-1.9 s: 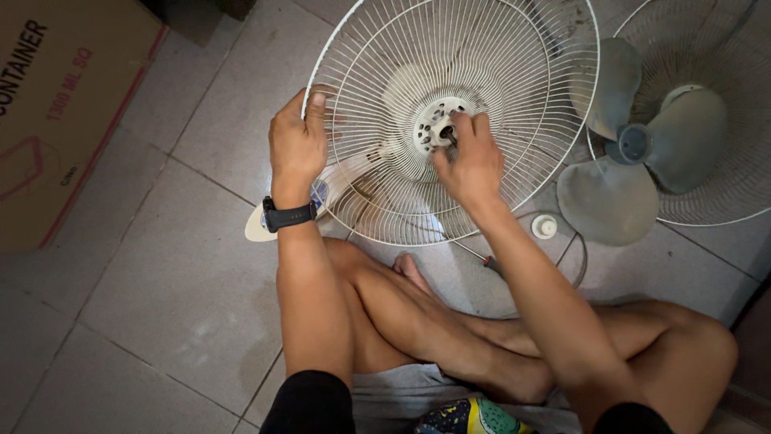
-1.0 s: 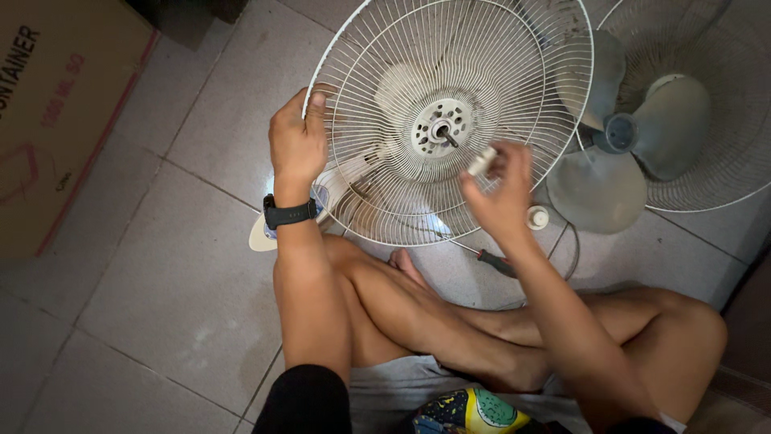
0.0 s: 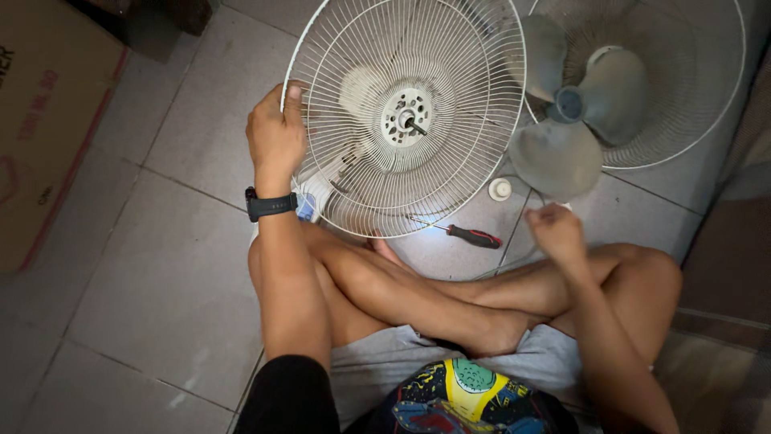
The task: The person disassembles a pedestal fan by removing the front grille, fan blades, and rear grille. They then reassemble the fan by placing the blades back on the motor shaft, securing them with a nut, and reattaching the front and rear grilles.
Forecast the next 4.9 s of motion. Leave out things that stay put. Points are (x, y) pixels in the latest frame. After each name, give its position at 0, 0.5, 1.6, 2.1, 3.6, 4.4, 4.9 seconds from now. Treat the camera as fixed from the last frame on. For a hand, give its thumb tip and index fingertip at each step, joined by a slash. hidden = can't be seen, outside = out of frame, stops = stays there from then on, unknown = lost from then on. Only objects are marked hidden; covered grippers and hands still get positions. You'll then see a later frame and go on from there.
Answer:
white wire rear fan grille: (406, 117) (398, 124) (389, 119) (402, 115) (379, 82) (389, 83) (412, 83)
white fan body with motor and blue panel: (340, 160) (340, 160) (349, 175) (361, 172) (357, 152) (348, 157) (343, 158)
left hand: (295, 85)/(301, 87) (283, 104)/(295, 104) (365, 153)/(362, 126) (366, 157)/(360, 129) (349, 152)/(339, 135) (323, 168)/(334, 143) (339, 140)/(352, 124)
right hand: (530, 212)/(539, 215) (469, 184)/(469, 187) (462, 186)/(455, 184) (475, 187)/(469, 183) (452, 166)/(451, 158) (464, 157)/(458, 153) (464, 154)/(461, 156)

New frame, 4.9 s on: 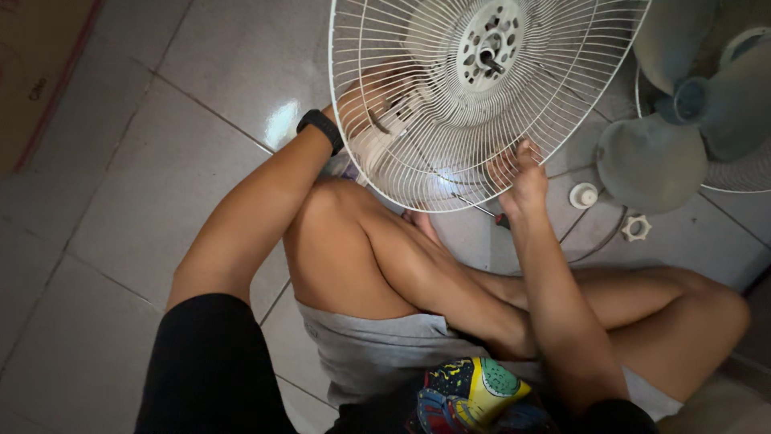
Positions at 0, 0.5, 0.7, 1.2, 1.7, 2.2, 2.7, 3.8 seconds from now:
white wire rear fan grille: (490, 46) (494, 45) (491, 48) (476, 61) (484, 68) (460, 58) (472, 77) (466, 81)
left hand: (387, 98)/(405, 82) (398, 77)/(402, 71) (392, 71)/(394, 68) (389, 64)/(384, 52) (362, 83)/(355, 56) (293, 47)/(298, 28) (371, 99)/(357, 82) (444, 158)/(512, 142)
right hand: (526, 141)/(520, 142) (531, 137)/(513, 138) (532, 138)/(514, 141) (537, 144)/(521, 140) (583, 150)/(564, 135) (522, 196)/(544, 175) (513, 180)/(525, 166) (703, 229)/(618, 185)

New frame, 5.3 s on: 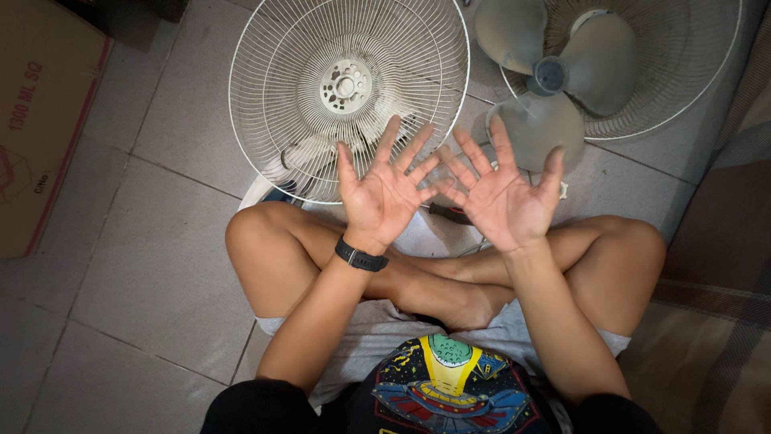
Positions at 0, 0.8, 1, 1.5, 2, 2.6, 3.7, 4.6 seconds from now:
white wire rear fan grille: (346, 87) (346, 87) (346, 87) (348, 80) (363, 73) (372, 58) (395, 60) (383, 53)
white fan body with motor and blue panel: (323, 149) (323, 149) (323, 149) (323, 149) (323, 149) (323, 149) (323, 149) (329, 120)
left hand: (337, 145)/(400, 114) (380, 181)/(406, 194) (357, 174)/(396, 176) (378, 181)/(385, 172) (387, 193)/(392, 188) (391, 188)/(397, 178) (349, 206)/(356, 202) (326, 133)/(320, 107)
right hand: (565, 150)/(493, 119) (508, 209)/(519, 185) (530, 199)/(562, 169) (502, 192)/(541, 155) (465, 162)/(482, 125) (479, 138)/(480, 127) (456, 167)/(460, 137) (445, 164)/(451, 130)

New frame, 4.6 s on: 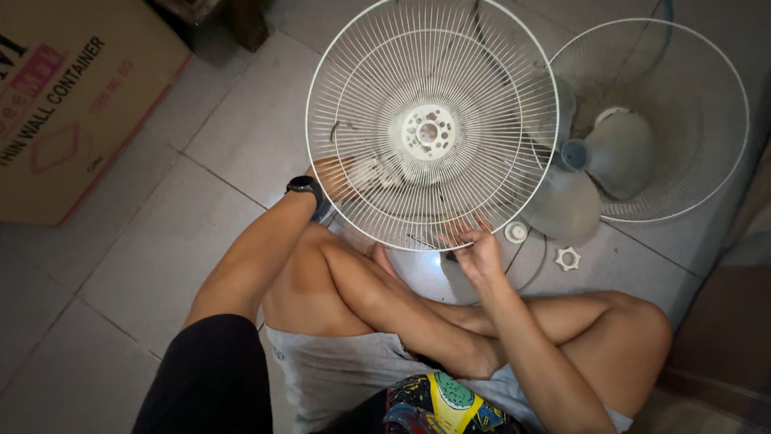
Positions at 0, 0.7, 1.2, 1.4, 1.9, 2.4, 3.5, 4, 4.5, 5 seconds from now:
white wire rear fan grille: (428, 133) (398, 93) (395, 89) (396, 88) (396, 95) (410, 117) (420, 124) (406, 112) (391, 103) (416, 128)
white fan body with motor and blue panel: (367, 175) (334, 131) (332, 141) (337, 142) (344, 149) (351, 161) (354, 158) (351, 157) (346, 158) (357, 167)
left hand: (361, 185)/(362, 162) (340, 148)/(324, 132) (332, 155)/(320, 133) (339, 156)/(318, 139) (345, 167)/(327, 146) (344, 176)/(329, 149) (349, 176)/(336, 159) (346, 175)/(334, 159) (344, 175)/(334, 168) (337, 177)/(327, 169)
right hand: (465, 235)/(472, 207) (408, 210)/(414, 188) (416, 209)/(435, 180) (425, 208)/(442, 176) (439, 208)/(451, 175) (439, 226)/(450, 196) (439, 235)/(452, 204) (429, 217)/(438, 189) (426, 198)/(422, 191) (438, 219)/(432, 233)

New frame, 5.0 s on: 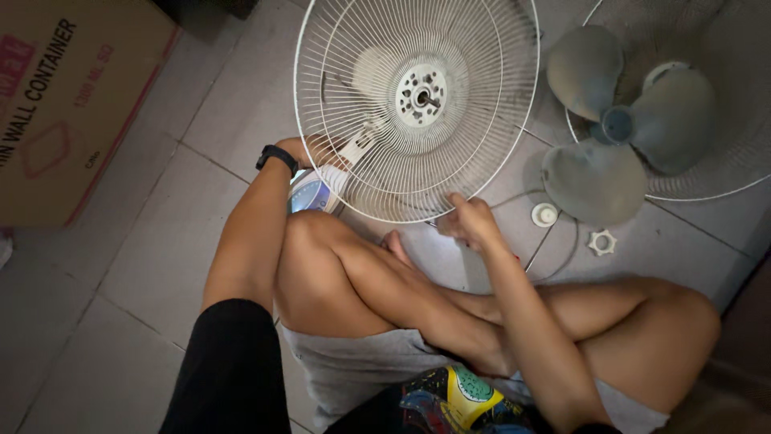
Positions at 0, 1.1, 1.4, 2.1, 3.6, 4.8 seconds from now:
white wire rear fan grille: (420, 94) (354, 57) (364, 61) (416, 107) (463, 121) (443, 91)
white fan body with motor and blue panel: (361, 141) (339, 147) (348, 147) (361, 156) (392, 181) (382, 162)
left hand: (341, 154)/(331, 145) (338, 160)/(331, 156) (344, 182)/(329, 152) (362, 155)/(352, 101) (357, 198)/(370, 172) (293, 165)/(369, 124)
right hand: (450, 193)/(444, 208) (436, 147)/(441, 139) (439, 155)/(446, 151) (509, 193)/(453, 203) (601, 190)/(625, 182) (667, 239)/(616, 174)

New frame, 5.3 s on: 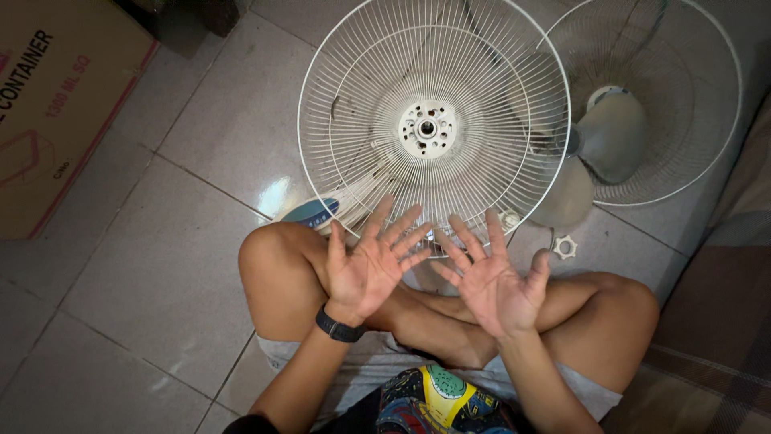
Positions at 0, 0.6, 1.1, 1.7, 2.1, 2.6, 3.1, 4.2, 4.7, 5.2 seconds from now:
white fan body with motor and blue panel: (364, 193) (364, 193) (364, 193) (364, 193) (364, 193) (359, 194) (359, 186) (355, 180) stops
round white blade cap: (510, 219) (510, 219) (510, 219) (510, 219) (506, 233) (508, 234) (510, 236) hidden hidden hidden
left hand: (331, 221)/(393, 195) (364, 208)/(395, 185) (417, 133)/(406, 112) (424, 135)/(416, 114) (426, 135)/(417, 116) (423, 148)/(418, 129) (424, 139)/(418, 119) (428, 134)/(424, 115) stops
right hand: (550, 255)/(486, 209) (544, 251)/(487, 204) (465, 273)/(444, 263) (498, 259)/(502, 243) (502, 232)/(509, 212) (516, 229)/(512, 214) (519, 230)/(528, 221) (542, 191)/(534, 194) (502, 215)/(521, 186) (509, 201)/(542, 183)

